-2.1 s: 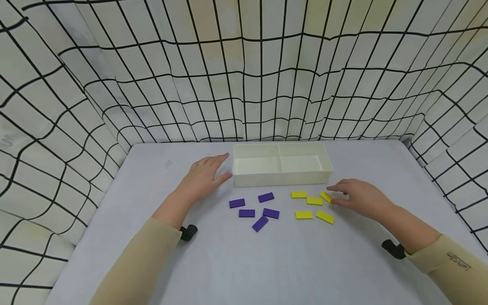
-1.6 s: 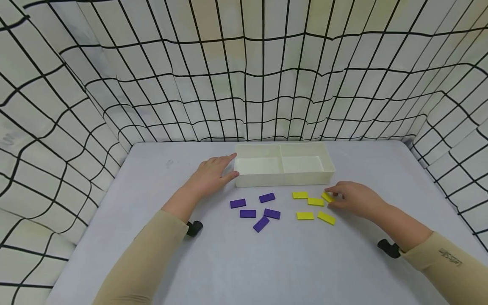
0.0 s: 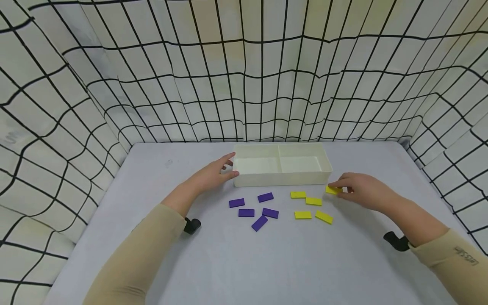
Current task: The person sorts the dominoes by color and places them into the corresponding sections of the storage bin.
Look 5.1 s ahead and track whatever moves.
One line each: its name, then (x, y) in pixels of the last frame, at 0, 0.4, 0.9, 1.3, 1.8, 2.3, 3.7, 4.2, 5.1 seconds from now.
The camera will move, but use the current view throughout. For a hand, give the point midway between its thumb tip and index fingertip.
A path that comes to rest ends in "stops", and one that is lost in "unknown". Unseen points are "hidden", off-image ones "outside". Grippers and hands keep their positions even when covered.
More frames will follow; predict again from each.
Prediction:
yellow domino: (333, 190) (328, 181) (313, 174) (301, 168) (286, 162) (275, 160) (260, 163) (252, 165) (250, 168)
right hand: (323, 193) (319, 184) (303, 177) (292, 170) (276, 165) (265, 163) (250, 165) (242, 166) (239, 169)

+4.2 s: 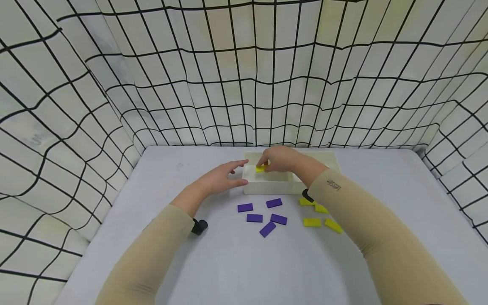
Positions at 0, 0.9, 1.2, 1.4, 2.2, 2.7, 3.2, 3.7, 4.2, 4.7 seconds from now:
right hand: (251, 170) (249, 174) (246, 173) (245, 172) (251, 171) (271, 174) (299, 197) (317, 214) (321, 226) (322, 226)

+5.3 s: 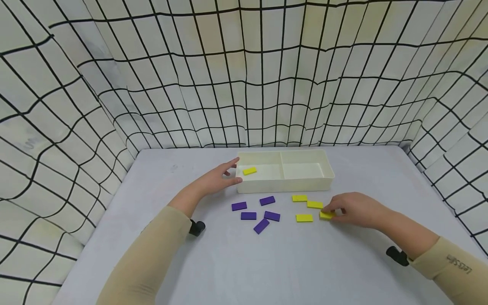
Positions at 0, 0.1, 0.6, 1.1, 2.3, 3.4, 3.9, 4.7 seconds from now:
yellow domino: (326, 215) (327, 214) (325, 200) (306, 181) (272, 166) (263, 172) stops
right hand: (317, 217) (317, 215) (314, 204) (296, 184) (261, 168) (252, 172) stops

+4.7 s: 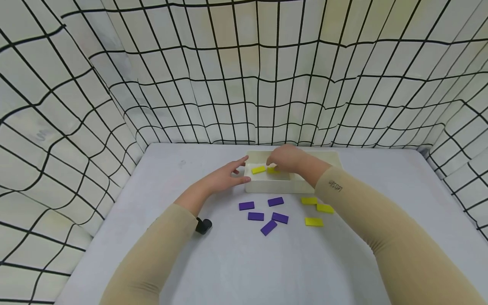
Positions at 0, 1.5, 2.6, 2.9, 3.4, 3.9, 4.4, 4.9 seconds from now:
yellow domino: (314, 222) (314, 222) (313, 221) (313, 221) (313, 221) (314, 212) (314, 194) (302, 178)
right hand: (262, 169) (295, 191) (302, 223) (302, 223) (303, 223) (305, 214) (304, 196) (291, 180)

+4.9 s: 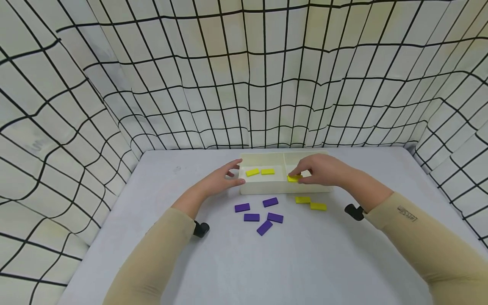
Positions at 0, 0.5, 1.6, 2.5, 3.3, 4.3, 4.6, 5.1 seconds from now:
yellow domino: (294, 178) (279, 170) (260, 170) (253, 175) stops
right hand: (284, 180) (269, 172) (248, 172) (244, 177) (247, 173) (276, 172) (292, 178) (313, 191)

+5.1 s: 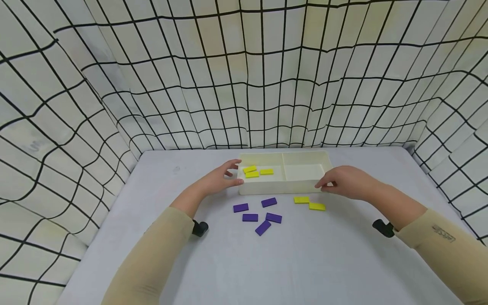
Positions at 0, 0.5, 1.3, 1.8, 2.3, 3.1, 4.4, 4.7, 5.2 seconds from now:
yellow domino: (317, 207) (317, 207) (316, 206) (316, 206) (317, 201) (301, 177) (266, 176) stops
right hand: (311, 191) (311, 200) (306, 209) (306, 209) (308, 203) (291, 179) (258, 177) stops

